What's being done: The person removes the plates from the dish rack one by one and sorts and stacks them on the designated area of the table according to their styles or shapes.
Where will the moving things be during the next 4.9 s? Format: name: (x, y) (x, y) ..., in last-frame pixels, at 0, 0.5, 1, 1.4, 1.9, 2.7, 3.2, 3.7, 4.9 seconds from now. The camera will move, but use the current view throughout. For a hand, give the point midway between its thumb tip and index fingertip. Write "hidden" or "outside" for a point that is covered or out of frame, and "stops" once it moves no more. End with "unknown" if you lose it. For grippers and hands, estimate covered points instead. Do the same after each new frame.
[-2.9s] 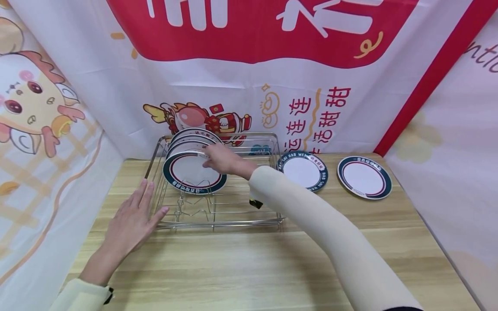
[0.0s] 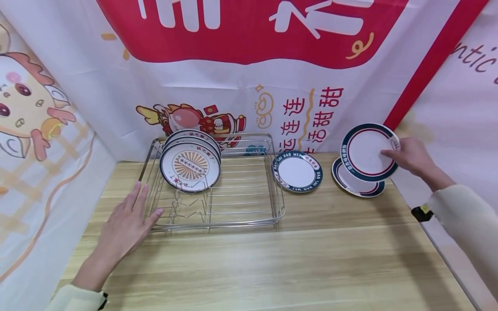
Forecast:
white plate with teal rim and red ring: (370, 152) (383, 167) (386, 173) (381, 177) (371, 178) (360, 177) stops
right hand: (380, 152) (396, 166) (399, 176) (395, 182) (384, 185) (372, 187) (370, 188) (363, 177) (235, 142)

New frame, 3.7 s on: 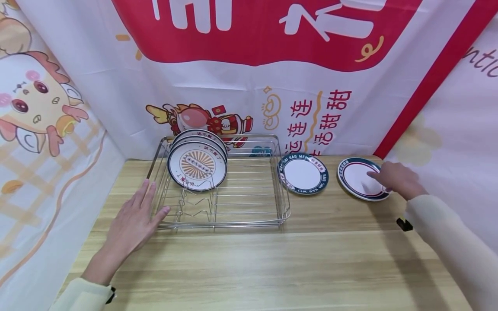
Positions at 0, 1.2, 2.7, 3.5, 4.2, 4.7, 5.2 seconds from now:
white plate with orange sunburst: (197, 167) (197, 167) (195, 170) (195, 151) (237, 138) (288, 143) (332, 171)
right hand: (370, 180) (242, 143) (199, 163) (202, 148) (244, 134) (294, 141) (338, 171)

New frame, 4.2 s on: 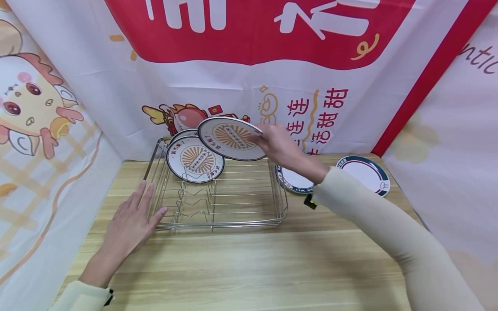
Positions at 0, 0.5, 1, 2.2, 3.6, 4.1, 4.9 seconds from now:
white plate with orange sunburst: (233, 138) (283, 143) (326, 170) (332, 218) (313, 230) (309, 235) (309, 235)
right hand: (241, 134) (291, 140) (335, 170) (343, 211) (333, 228) (334, 207) (266, 161)

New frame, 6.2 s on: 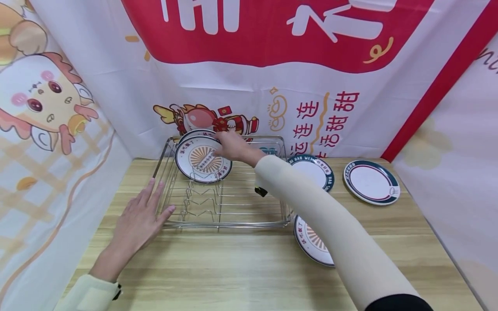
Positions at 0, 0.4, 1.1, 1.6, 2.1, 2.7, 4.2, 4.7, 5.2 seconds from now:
white plate with orange sunburst: (203, 160) (202, 162) (201, 160) (205, 144) (241, 128) (325, 136) (349, 229) (336, 231) (325, 233)
right hand: (209, 146) (208, 154) (207, 153) (213, 139) (250, 122) (334, 137) (359, 225) (349, 233) (339, 237)

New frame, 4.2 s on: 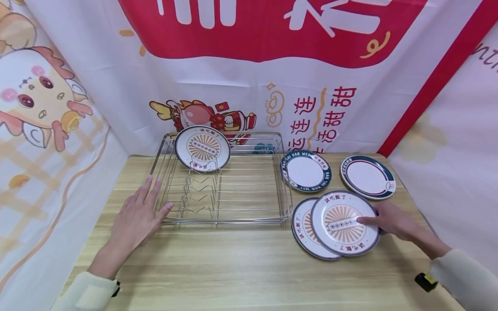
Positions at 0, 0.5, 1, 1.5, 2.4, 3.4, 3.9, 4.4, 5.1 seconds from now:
white plate with orange sunburst: (345, 224) (333, 226) (322, 228) (321, 227) (307, 225) stops
white plate with orange sunburst: (202, 149) (202, 149) (202, 149) (202, 149) (202, 149) (201, 148) (202, 149) (205, 139) (247, 122)
right hand: (356, 219) (346, 228) (336, 232) (338, 222) (246, 132) (208, 139) (210, 144) (215, 135) (258, 121)

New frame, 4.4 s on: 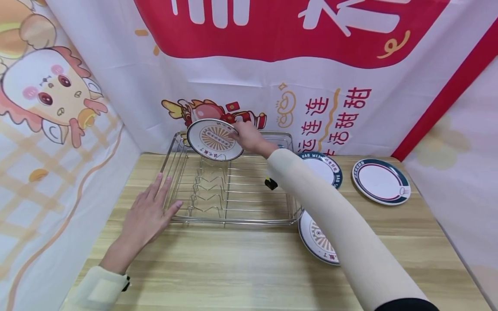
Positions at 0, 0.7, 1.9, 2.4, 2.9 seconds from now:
white plate with orange sunburst: (216, 139) (258, 124) (363, 201) (358, 221) hidden
right hand: (225, 135) (268, 122) (375, 205) (371, 223) unknown

